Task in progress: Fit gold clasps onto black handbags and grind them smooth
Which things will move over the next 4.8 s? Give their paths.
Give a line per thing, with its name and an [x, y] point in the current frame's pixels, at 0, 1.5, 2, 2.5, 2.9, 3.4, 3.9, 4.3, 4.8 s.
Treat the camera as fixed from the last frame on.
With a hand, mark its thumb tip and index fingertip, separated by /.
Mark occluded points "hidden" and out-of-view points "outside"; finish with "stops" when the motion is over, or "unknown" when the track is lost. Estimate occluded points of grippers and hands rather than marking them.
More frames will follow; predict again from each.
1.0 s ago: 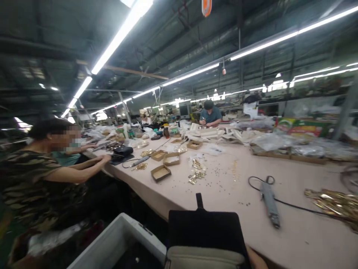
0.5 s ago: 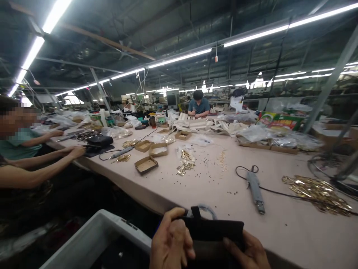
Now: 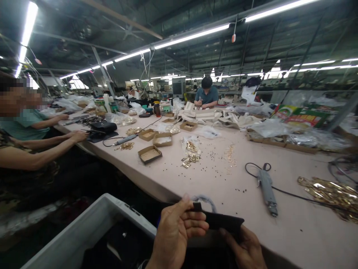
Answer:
black handbag: [213, 241] [252, 235] [241, 245] [228, 257] outside outside outside outside [238, 222]
gold clasp plate: hidden hidden hidden [299, 223] [222, 231] [212, 234] [215, 240] [216, 238] [213, 243]
right hand: [222, 230]/[220, 225] [280, 251]/[274, 232] [342, 209]/[349, 215] [311, 227]/[304, 225] [228, 230]/[225, 226] [212, 224]/[208, 224] [218, 231]/[211, 229] [215, 229]/[211, 231] [221, 247]/[210, 235]

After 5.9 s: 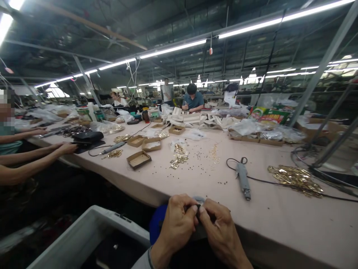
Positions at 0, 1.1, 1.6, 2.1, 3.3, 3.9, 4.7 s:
black handbag: [197, 250] [198, 218] [197, 243] [193, 224] [190, 196] [188, 200] [188, 202]
gold clasp plate: [198, 208] hidden [198, 207] [196, 193] [192, 176] [191, 178] [190, 180]
left hand: [196, 207]/[201, 212] [194, 204]/[192, 202] [200, 207]/[198, 207] [197, 192]/[196, 192] [190, 175]/[193, 180] [190, 175]/[192, 179] [189, 179]/[190, 181]

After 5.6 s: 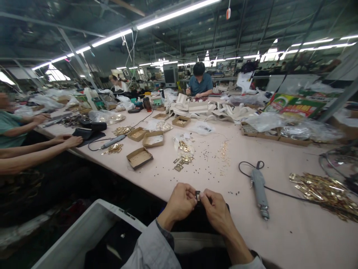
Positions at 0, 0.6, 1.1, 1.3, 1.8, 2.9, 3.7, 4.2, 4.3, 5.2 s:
black handbag: [197, 230] [198, 231] [197, 231] [197, 230] [197, 232] [196, 234] [198, 234] [198, 235] [198, 235] [189, 231]
left hand: [196, 203]/[196, 197] [196, 203]/[197, 198] [194, 202]/[195, 197] [193, 203]/[195, 198] [195, 201]/[196, 196] [193, 196]/[197, 203] [194, 204]/[195, 189] [198, 203]/[199, 200] [198, 202]/[198, 199] [180, 175]/[180, 176]
right hand: [201, 193]/[207, 206] [200, 202]/[200, 207] [197, 200]/[199, 206] [196, 203]/[198, 206] [197, 204]/[199, 207] [200, 197]/[202, 210] [199, 202]/[199, 205] [201, 196]/[202, 206] [201, 196]/[203, 207] [199, 197]/[200, 205]

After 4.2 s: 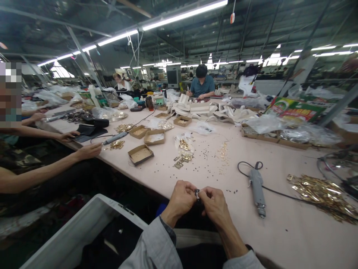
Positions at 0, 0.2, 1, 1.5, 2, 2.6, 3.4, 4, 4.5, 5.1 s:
black handbag: [196, 227] [196, 227] [187, 223] [190, 213] [192, 204] [193, 225] [197, 226] stops
gold clasp backing plate: hidden hidden hidden hidden [176, 159] [199, 194] [199, 191] [199, 194] [199, 192] [198, 191]
left hand: [197, 197]/[198, 194] [197, 197]/[197, 193] [180, 171]/[180, 172] [175, 167]/[175, 165] [175, 162]/[176, 167] [201, 192]/[197, 197] [199, 189]/[198, 193] [204, 190]/[199, 194] [202, 189]/[198, 192] [196, 188]/[197, 194]

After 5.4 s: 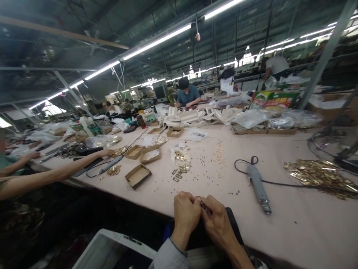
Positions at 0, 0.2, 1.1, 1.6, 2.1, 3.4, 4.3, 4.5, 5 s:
black handbag: [202, 244] [202, 243] [196, 247] [196, 247] [197, 246] [202, 250] [201, 252] [201, 252] [209, 245]
left hand: [198, 198]/[200, 206] [198, 201]/[199, 206] [197, 204]/[195, 204] [197, 204]/[196, 204] [197, 205]/[197, 205] [199, 211]/[198, 213] stops
right hand: [201, 205]/[200, 212] [202, 204]/[199, 211] [197, 209]/[197, 205] [196, 207]/[195, 204] [197, 206]/[194, 209] [198, 203]/[196, 208] [203, 213]/[200, 215] [203, 212]/[200, 213] [250, 192]/[255, 186]

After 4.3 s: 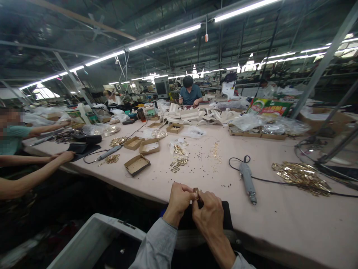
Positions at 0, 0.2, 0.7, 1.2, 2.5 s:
black handbag: [195, 228] [195, 228] [202, 223] [203, 221] [202, 207]
grey electric rotary tool: [248, 182] [248, 182] [246, 178] [250, 178] [217, 151]
right hand: [198, 197]/[196, 199] [199, 197]/[196, 197] [241, 182]/[245, 178] [242, 173]/[248, 177] [212, 144]/[217, 142]

